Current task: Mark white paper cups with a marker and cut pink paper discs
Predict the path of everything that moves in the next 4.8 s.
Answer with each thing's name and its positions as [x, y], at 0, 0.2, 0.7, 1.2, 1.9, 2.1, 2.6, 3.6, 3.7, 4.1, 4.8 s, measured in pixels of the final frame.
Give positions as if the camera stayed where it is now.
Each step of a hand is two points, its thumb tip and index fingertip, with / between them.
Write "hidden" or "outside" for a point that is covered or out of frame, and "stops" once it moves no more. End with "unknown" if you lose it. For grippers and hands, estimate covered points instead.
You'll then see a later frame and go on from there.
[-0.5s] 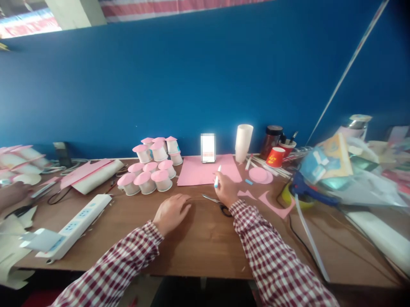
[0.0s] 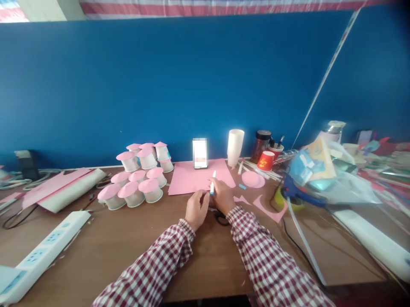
white marker: [213, 182] [209, 180] [236, 171] [208, 176] [239, 204] [243, 202] [239, 185] [209, 190] [207, 190] [201, 199] [200, 200]
blue marker cap: [242, 187] [242, 187] [242, 187] [242, 187] [242, 187] [242, 187] [228, 187] [198, 188] [198, 189] [193, 189] [198, 193]
left hand: [208, 195]/[210, 196] [207, 194]/[210, 198] [202, 189]/[206, 197] [198, 188]/[204, 195] [191, 189]/[199, 195] [191, 190]/[198, 196] [195, 192]/[200, 198] [196, 191]/[197, 188] [193, 188]/[194, 188] [188, 186]/[190, 186] [197, 190]/[198, 192]
right hand: [212, 187]/[207, 179] [209, 189]/[205, 178] [236, 178]/[232, 168] [213, 187]/[207, 180] [247, 210]/[248, 210] [252, 209]/[254, 208] [243, 186]/[244, 188] [215, 192]/[212, 195] [214, 194]/[211, 197] [208, 201]/[206, 202] [207, 202]/[205, 202]

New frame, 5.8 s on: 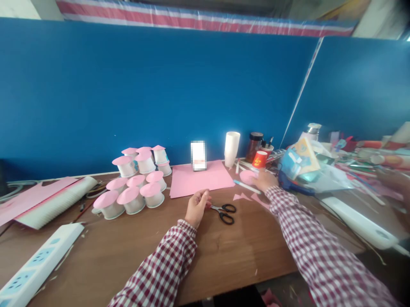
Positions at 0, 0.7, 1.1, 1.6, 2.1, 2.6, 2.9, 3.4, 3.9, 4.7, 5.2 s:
black-handled scissors: [222, 211] [222, 211] [222, 211] [222, 211] [222, 211] [222, 211] [222, 211] [220, 210] [220, 208] [217, 193] [222, 186]
pink paper disc: [248, 177] [248, 177] [239, 165] [209, 193] [210, 191] [210, 196] [210, 196] [189, 185] [187, 183] [195, 185] [204, 191]
left hand: [208, 192]/[209, 191] [212, 194]/[212, 192] [207, 190]/[208, 189] [205, 191]/[205, 192] [198, 187]/[203, 192] [204, 192]/[206, 190] [206, 195]/[208, 190] [188, 185]/[185, 189] [186, 185]/[183, 187] [195, 188]/[192, 190] [201, 190]/[200, 190]
right hand: [250, 177]/[258, 172] [255, 175]/[256, 174] [244, 168]/[245, 168] [215, 191]/[216, 192] [219, 193]/[216, 192] [219, 196]/[214, 196] [220, 195]/[214, 194] [221, 216]/[225, 205] [226, 215]/[224, 207] [213, 196]/[214, 188] [216, 190]/[220, 182]

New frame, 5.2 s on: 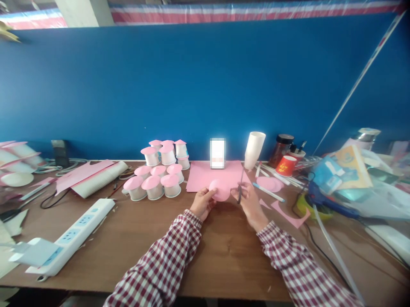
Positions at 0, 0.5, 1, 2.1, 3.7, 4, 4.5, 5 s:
black-handled scissors: [240, 188] [242, 185] [245, 185] [236, 192] [223, 205] stops
pink paper disc: [220, 190] [224, 193] [227, 192] [213, 181] hidden [210, 181] stops
right hand: [233, 191]/[238, 184] [234, 192]/[237, 185] [236, 190]/[240, 183] [231, 193]/[230, 189] [220, 208]/[217, 204] stops

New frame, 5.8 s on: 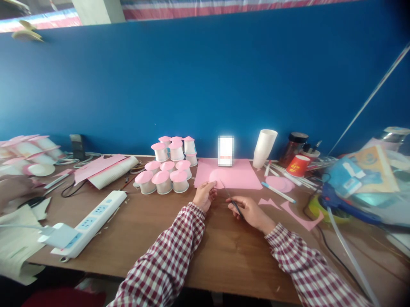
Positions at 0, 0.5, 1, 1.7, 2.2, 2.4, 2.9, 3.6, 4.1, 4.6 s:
black-handled scissors: [232, 201] [231, 202] [242, 195] [284, 179] [278, 179] [280, 178] [286, 177] [288, 170] [234, 197] [229, 196]
pink paper disc: [219, 178] [220, 179] [223, 186] [227, 194] [224, 197] stops
pink paper disc: hidden hidden [274, 182] [274, 182] [274, 182] [274, 182] [277, 182] [279, 170] [228, 189] [223, 187]
right hand: [228, 204]/[226, 202] [228, 206]/[226, 203] [236, 197]/[236, 197] [283, 183]/[287, 179] [278, 180]/[282, 176] [281, 180]/[284, 174] [285, 180]/[291, 176] [285, 174]/[289, 164] [240, 190]/[230, 183] [234, 194]/[228, 184]

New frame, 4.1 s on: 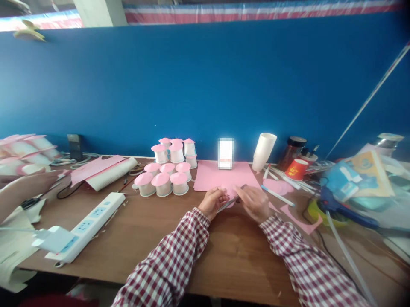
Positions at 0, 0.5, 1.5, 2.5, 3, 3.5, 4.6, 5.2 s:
black-handled scissors: [234, 200] [230, 199] [230, 204] [229, 204] [230, 204] [229, 203] [244, 198] [285, 179]
pink paper disc: [229, 192] [224, 189] [214, 179] [217, 181] [217, 181] [218, 181] [216, 181] [229, 200]
left hand: [227, 189]/[225, 191] [224, 188]/[221, 189] [211, 181]/[209, 184] [214, 182]/[213, 186] [215, 182]/[213, 185] [215, 183]/[213, 186] [215, 182]/[212, 186] [223, 193]/[220, 185]
right hand: [241, 193]/[231, 186] [235, 197]/[229, 187] [226, 207]/[223, 205] [225, 208]/[223, 205] [225, 208]/[223, 205] [226, 208]/[223, 206] [238, 200]/[237, 196] [284, 185]/[286, 178]

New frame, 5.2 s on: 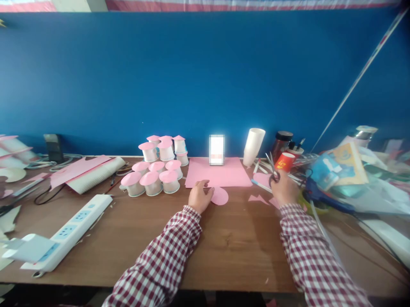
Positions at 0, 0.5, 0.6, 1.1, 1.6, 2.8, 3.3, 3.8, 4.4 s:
black-handled scissors: [274, 172] [269, 176] [269, 176] [265, 176] [263, 173] [257, 171] [218, 204] [226, 193] [218, 203]
pink paper disc: [262, 179] [262, 179] [262, 179] [262, 179] [259, 179] [259, 175] [216, 190] [202, 176] [200, 173]
left hand: [214, 189]/[211, 181] [214, 189]/[213, 182] [214, 189]/[213, 183] [213, 187]/[213, 182] [213, 188]/[214, 183] [218, 189]/[220, 187] [214, 182]/[218, 185] [204, 179]/[201, 183] [197, 175]/[197, 176]
right hand: [272, 178]/[274, 172] [269, 181]/[270, 177] [269, 181]/[270, 177] [265, 179]/[267, 176] [262, 176]/[263, 171] [257, 173]/[258, 163] [226, 194]/[214, 189] [220, 199]/[223, 190] [213, 206]/[213, 206]

